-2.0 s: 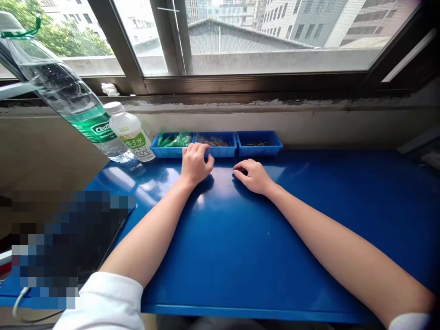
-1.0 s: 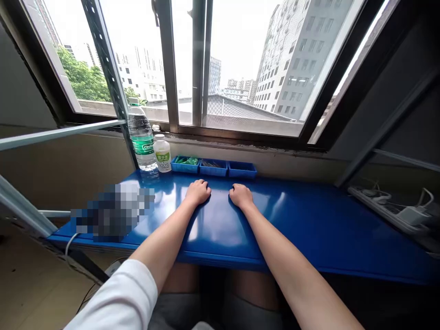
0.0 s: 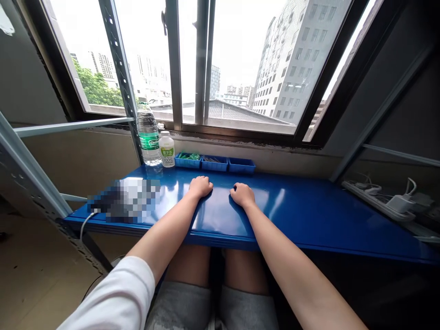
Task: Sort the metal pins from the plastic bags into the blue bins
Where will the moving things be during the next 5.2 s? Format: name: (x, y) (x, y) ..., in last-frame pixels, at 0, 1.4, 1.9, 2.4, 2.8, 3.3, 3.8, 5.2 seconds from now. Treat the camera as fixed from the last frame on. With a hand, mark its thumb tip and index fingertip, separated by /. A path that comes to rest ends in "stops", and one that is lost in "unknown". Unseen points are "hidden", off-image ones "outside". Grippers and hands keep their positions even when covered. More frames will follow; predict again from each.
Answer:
blue plastic bin: (214, 163) (214, 165) (214, 171) (216, 171) (216, 171) (216, 169) (216, 171) (216, 177)
pile of small clear plastic bags: (214, 159) (215, 163) (214, 168) (216, 169) (216, 169) (216, 169) (216, 182) (216, 190)
left hand: (210, 182)/(208, 183) (209, 173)/(207, 166) (203, 171)/(197, 163) (205, 182)/(203, 167) (201, 180)/(203, 170) (200, 181)/(204, 172) (202, 184)/(204, 181) (200, 174)/(201, 177)
right hand: (233, 189)/(233, 189) (233, 189)/(233, 188) (231, 185)/(234, 183) (229, 185)/(230, 170) (232, 185)/(231, 172) (232, 185)/(231, 175) (230, 187)/(228, 187) (234, 178)/(230, 181)

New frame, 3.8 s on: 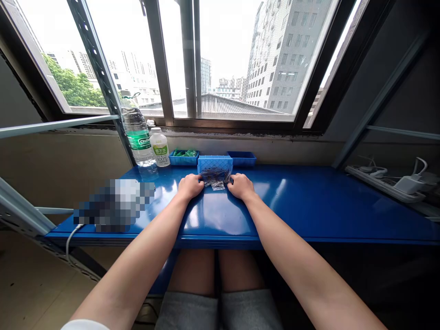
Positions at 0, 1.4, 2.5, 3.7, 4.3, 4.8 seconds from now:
blue plastic bin: (215, 167) (216, 173) (216, 158) (214, 170) (221, 158) (209, 151)
pile of small clear plastic bags: (216, 179) (217, 188) (216, 182) stops
left hand: (201, 182)/(203, 178) (197, 171)/(199, 175) (199, 163)/(192, 154) (199, 175)/(200, 173) (205, 172)/(207, 163) (200, 168)/(201, 165)
right hand: (231, 183)/(229, 182) (235, 173)/(231, 176) (234, 162)/(236, 160) (229, 177)/(228, 171) (234, 167)/(235, 164) (230, 167)/(232, 159)

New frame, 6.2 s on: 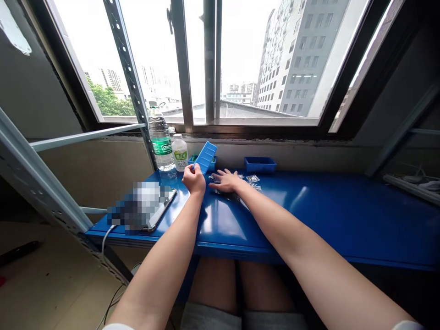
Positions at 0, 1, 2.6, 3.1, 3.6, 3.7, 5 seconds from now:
blue plastic bin: (205, 158) (242, 170) (242, 164) stops
blue plastic bin: (260, 164) (260, 164) (260, 164) (260, 164) (264, 165) (264, 165) (269, 166)
pile of small clear plastic bags: (239, 184) (262, 198) (249, 199) stops
left hand: (195, 164)/(195, 166) (221, 172)/(221, 171) (222, 179)/(214, 164) unknown
right hand: (209, 185)/(211, 175) (226, 205)/(220, 195) (249, 175)/(252, 163) (255, 177)/(260, 162) (254, 177)/(260, 163) (254, 176)/(260, 163) (265, 175)/(263, 174)

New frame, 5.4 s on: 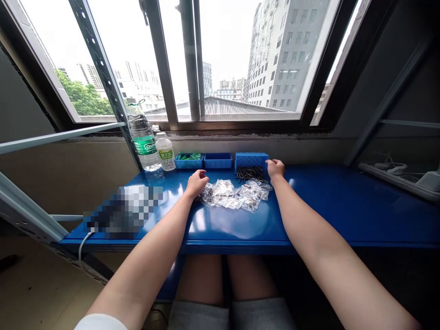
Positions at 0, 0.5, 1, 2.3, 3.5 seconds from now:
blue plastic bin: (252, 163) (247, 162) (246, 164) (229, 164) (224, 164)
pile of dark metal pins: (251, 173) (248, 174) (246, 176) (230, 176) (227, 177)
right hand: (266, 161)/(270, 160) (259, 167)/(261, 165) (260, 168)/(261, 165) (243, 168)/(245, 167) (238, 169)/(240, 168)

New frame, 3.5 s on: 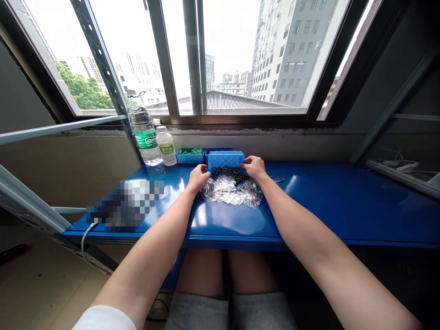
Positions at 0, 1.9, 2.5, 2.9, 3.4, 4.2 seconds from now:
blue plastic bin: (226, 159) (261, 160) (261, 160) (261, 160) (251, 156) (250, 156)
right hand: (240, 165)/(243, 163) (272, 160)/(277, 159) (281, 161)/(287, 159) (271, 167)/(277, 159) (261, 165)/(265, 159) (246, 165)/(250, 156)

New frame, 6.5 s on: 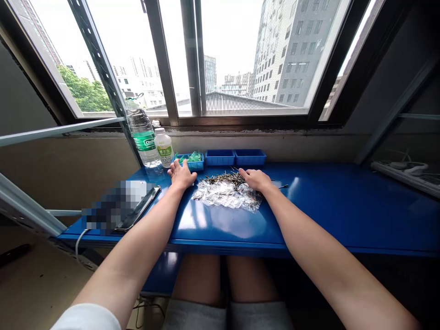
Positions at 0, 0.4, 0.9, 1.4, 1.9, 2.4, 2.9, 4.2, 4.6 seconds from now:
pile of small green plastic bags: (191, 158) (191, 159) (191, 162) (191, 162) (187, 160) (190, 161) (197, 169) (202, 174) (204, 171)
left hand: (194, 174)/(186, 161) (191, 171)/(189, 167) (194, 173)/(191, 173) (192, 173)/(194, 172) (185, 171)/(189, 168) (191, 174)/(193, 175) (215, 173)/(203, 173) (188, 163)/(184, 164) (189, 160)/(184, 162)

